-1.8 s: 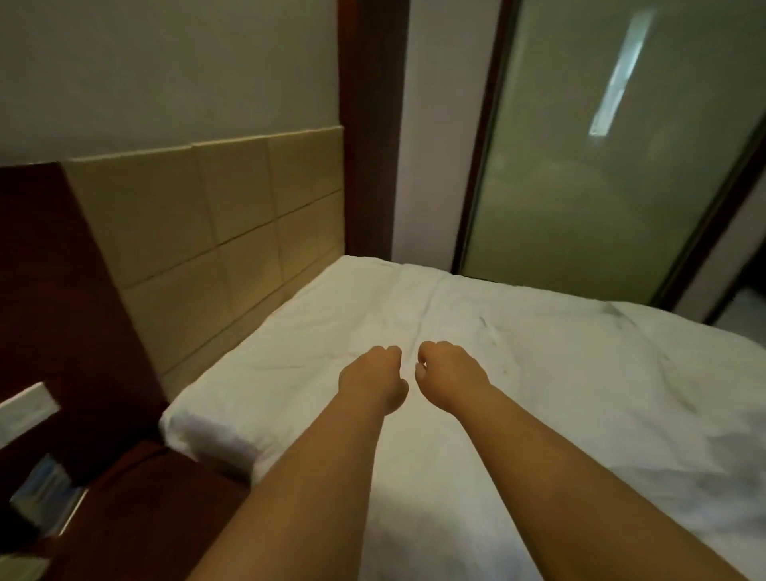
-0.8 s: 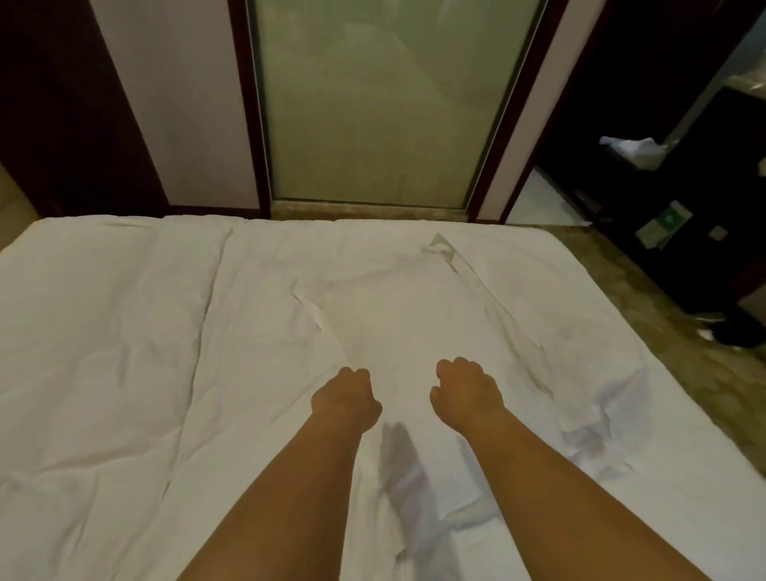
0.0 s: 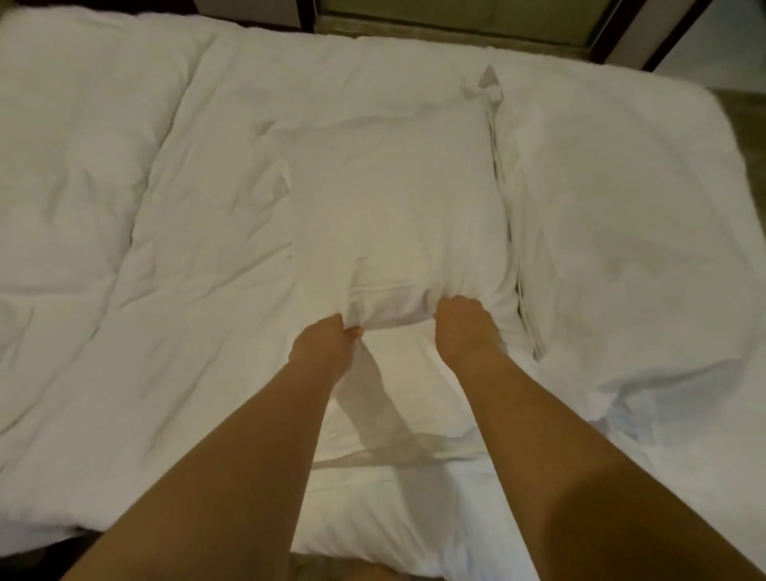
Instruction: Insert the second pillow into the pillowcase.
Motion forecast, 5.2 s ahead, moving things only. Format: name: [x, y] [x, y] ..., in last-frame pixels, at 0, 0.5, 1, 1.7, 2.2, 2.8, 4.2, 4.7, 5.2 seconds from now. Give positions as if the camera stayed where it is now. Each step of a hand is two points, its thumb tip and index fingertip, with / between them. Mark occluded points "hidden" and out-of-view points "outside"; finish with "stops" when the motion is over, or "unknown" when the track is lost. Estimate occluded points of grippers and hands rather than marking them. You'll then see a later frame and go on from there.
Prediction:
white pillow in pillowcase: [397, 270] [338, 419] [313, 565] [336, 460] [344, 413] [320, 474] outside outside outside
left hand: [357, 323]/[344, 325] [273, 566]/[266, 528] outside [251, 326]/[245, 325] [281, 328]/[258, 291] [246, 365]/[213, 369] outside outside outside
right hand: [451, 318]/[444, 309] [384, 543]/[391, 500] outside [335, 306]/[329, 312] [319, 317]/[326, 268] [308, 339]/[327, 331] outside outside outside

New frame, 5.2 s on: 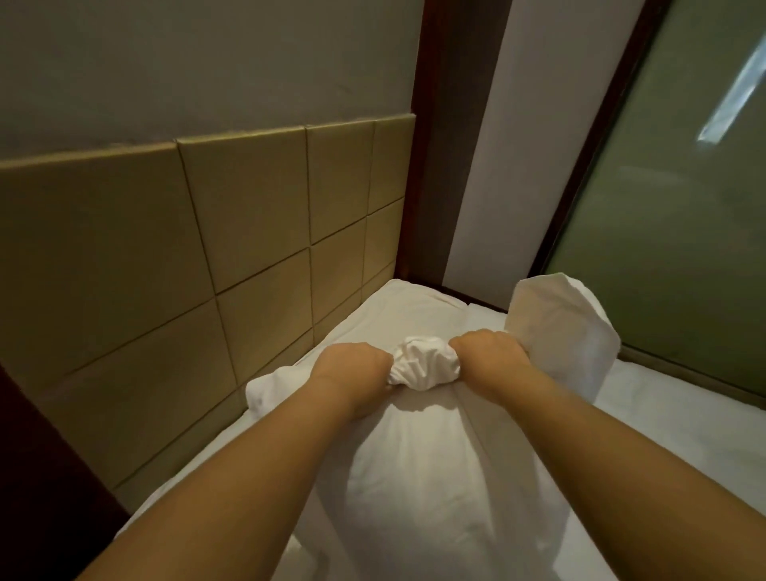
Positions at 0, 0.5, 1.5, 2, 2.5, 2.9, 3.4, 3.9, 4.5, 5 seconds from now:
white pillow in pillowcase: [431, 473] [427, 366] [426, 263] [399, 252] [377, 256] [378, 258] [380, 267] [380, 267] [394, 273] [376, 252]
left hand: [399, 368]/[380, 369] [396, 239]/[383, 245] [421, 186]/[423, 195] [386, 172]/[386, 171] [354, 168]/[353, 166] [346, 164]/[335, 169] [358, 195]/[351, 204] [375, 357]/[363, 362] [412, 352]/[410, 357] [399, 335]/[397, 343]
right hand: [453, 358]/[451, 356] [443, 237]/[444, 221] [428, 178]/[420, 175] [425, 165]/[423, 153] [365, 177]/[356, 163] [363, 157]/[356, 148] [389, 222]/[386, 219] [415, 354]/[419, 356] [426, 342]/[423, 342] [427, 330]/[426, 330]

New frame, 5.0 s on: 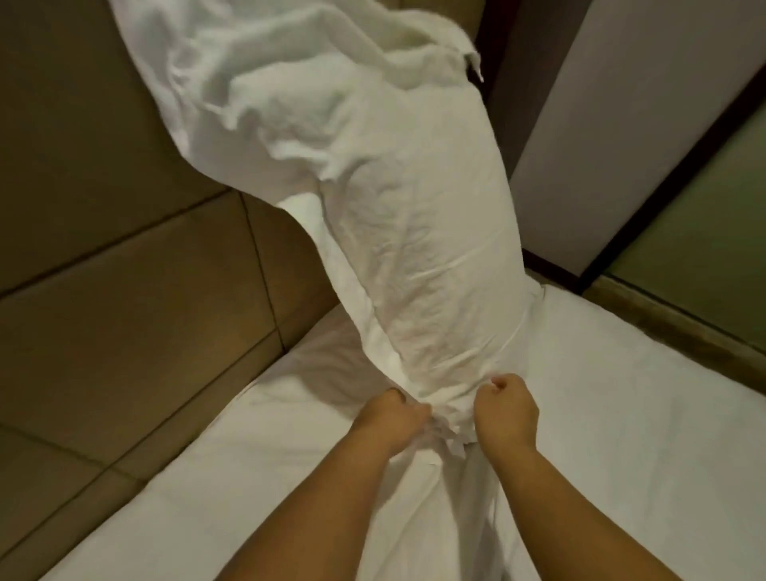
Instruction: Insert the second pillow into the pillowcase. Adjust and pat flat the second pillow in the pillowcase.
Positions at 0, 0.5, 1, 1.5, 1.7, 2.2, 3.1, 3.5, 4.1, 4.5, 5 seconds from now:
white pillow in pillowcase: [401, 210] [415, 229] [424, 230] [479, 235] [434, 234] [402, 239] [423, 267] stops
left hand: [434, 401]/[427, 407] [378, 104]/[365, 112] [400, 132]/[359, 115] [490, 55]/[489, 48] [419, 36]/[403, 23] outside unknown
right hand: [494, 387]/[489, 381] [448, 111]/[447, 99] [434, 83]/[404, 10] [524, 38]/[526, 20] [499, 42]/outside outside unknown

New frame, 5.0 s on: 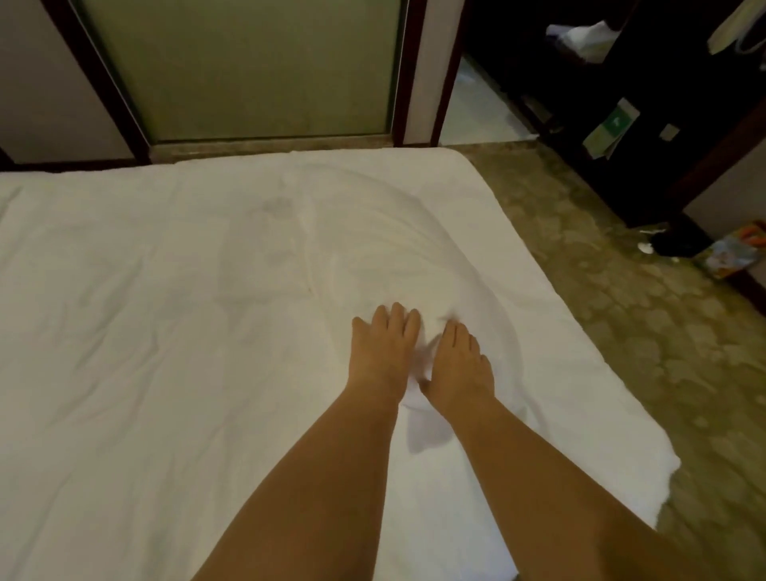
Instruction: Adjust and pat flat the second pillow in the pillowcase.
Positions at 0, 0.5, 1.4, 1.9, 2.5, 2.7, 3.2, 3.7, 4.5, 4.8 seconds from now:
white pillow in pillowcase: [405, 281] [380, 287] [337, 431] [360, 466] [360, 466] [351, 477] [358, 514] [328, 488] outside outside
left hand: [395, 370]/[408, 307] [374, 376]/[369, 371] outside outside [290, 342]/[267, 330] [290, 349]/[257, 320] [298, 385]/[276, 385] [276, 453]/[248, 448] unknown
right hand: [419, 374]/[454, 318] [403, 376]/[395, 377] outside outside [327, 330]/[332, 322] [306, 344]/[303, 312] [314, 383]/[328, 371] [305, 409]/[314, 401] unknown

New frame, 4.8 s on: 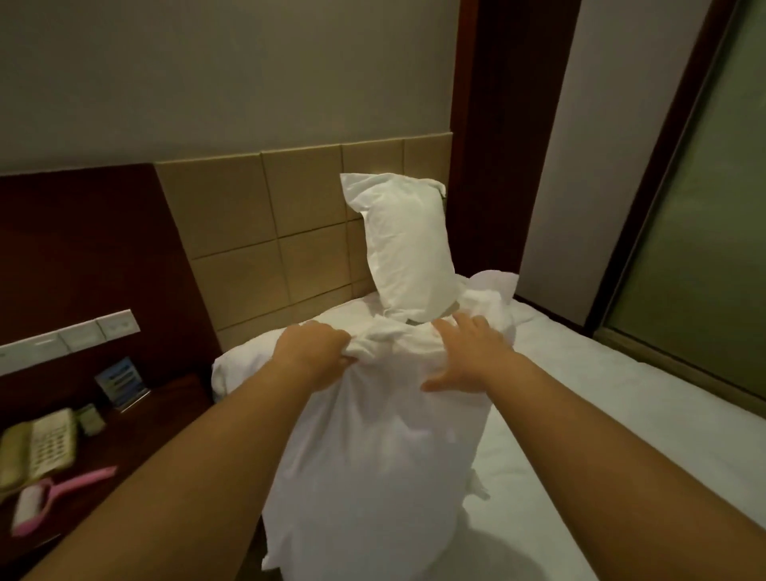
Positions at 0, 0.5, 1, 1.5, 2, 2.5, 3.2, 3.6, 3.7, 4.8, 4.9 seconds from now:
white pillow in pillowcase: [383, 443] [353, 410] [271, 257] [298, 303] [300, 269] [295, 252] [274, 240] [281, 235] stops
left hand: [361, 356]/[344, 354] [318, 302]/[313, 303] [227, 164]/[233, 170] [269, 228]/[271, 235] [276, 206]/[268, 205] [269, 193]/[257, 196] [209, 184]/[208, 182] [253, 170]/[251, 170] [268, 172]/[266, 173] [255, 178]/[253, 177] [238, 187]/[236, 187]
right hand: [419, 384]/[435, 324] [361, 299]/[365, 299] [302, 160]/[299, 162] [309, 223]/[310, 222] [307, 208]/[307, 202] [313, 176]/[313, 178] [241, 183]/[237, 180] [286, 165]/[283, 167] [299, 168]/[295, 168] [265, 171]/[265, 174] [248, 181]/[247, 185]

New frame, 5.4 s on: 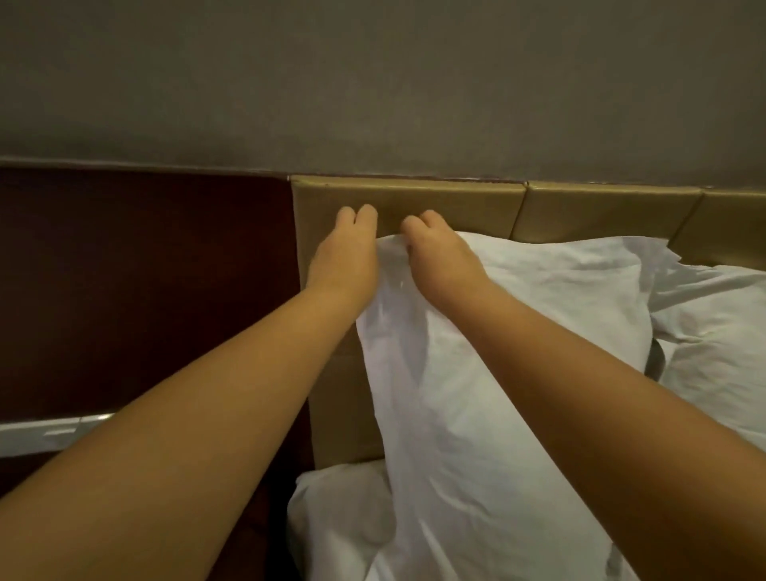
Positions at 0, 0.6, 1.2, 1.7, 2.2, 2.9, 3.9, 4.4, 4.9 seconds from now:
white pillow in pillowcase: [503, 425] [479, 383] [470, 480] [460, 488] [499, 407] [499, 407] [499, 407] [496, 397] [493, 428]
left hand: [367, 243]/[373, 231] [338, 513]/[335, 493] outside outside outside outside outside unknown
right hand: [414, 250]/[405, 237] [374, 490]/[368, 484] outside outside outside outside outside [590, 562]/[588, 559] outside

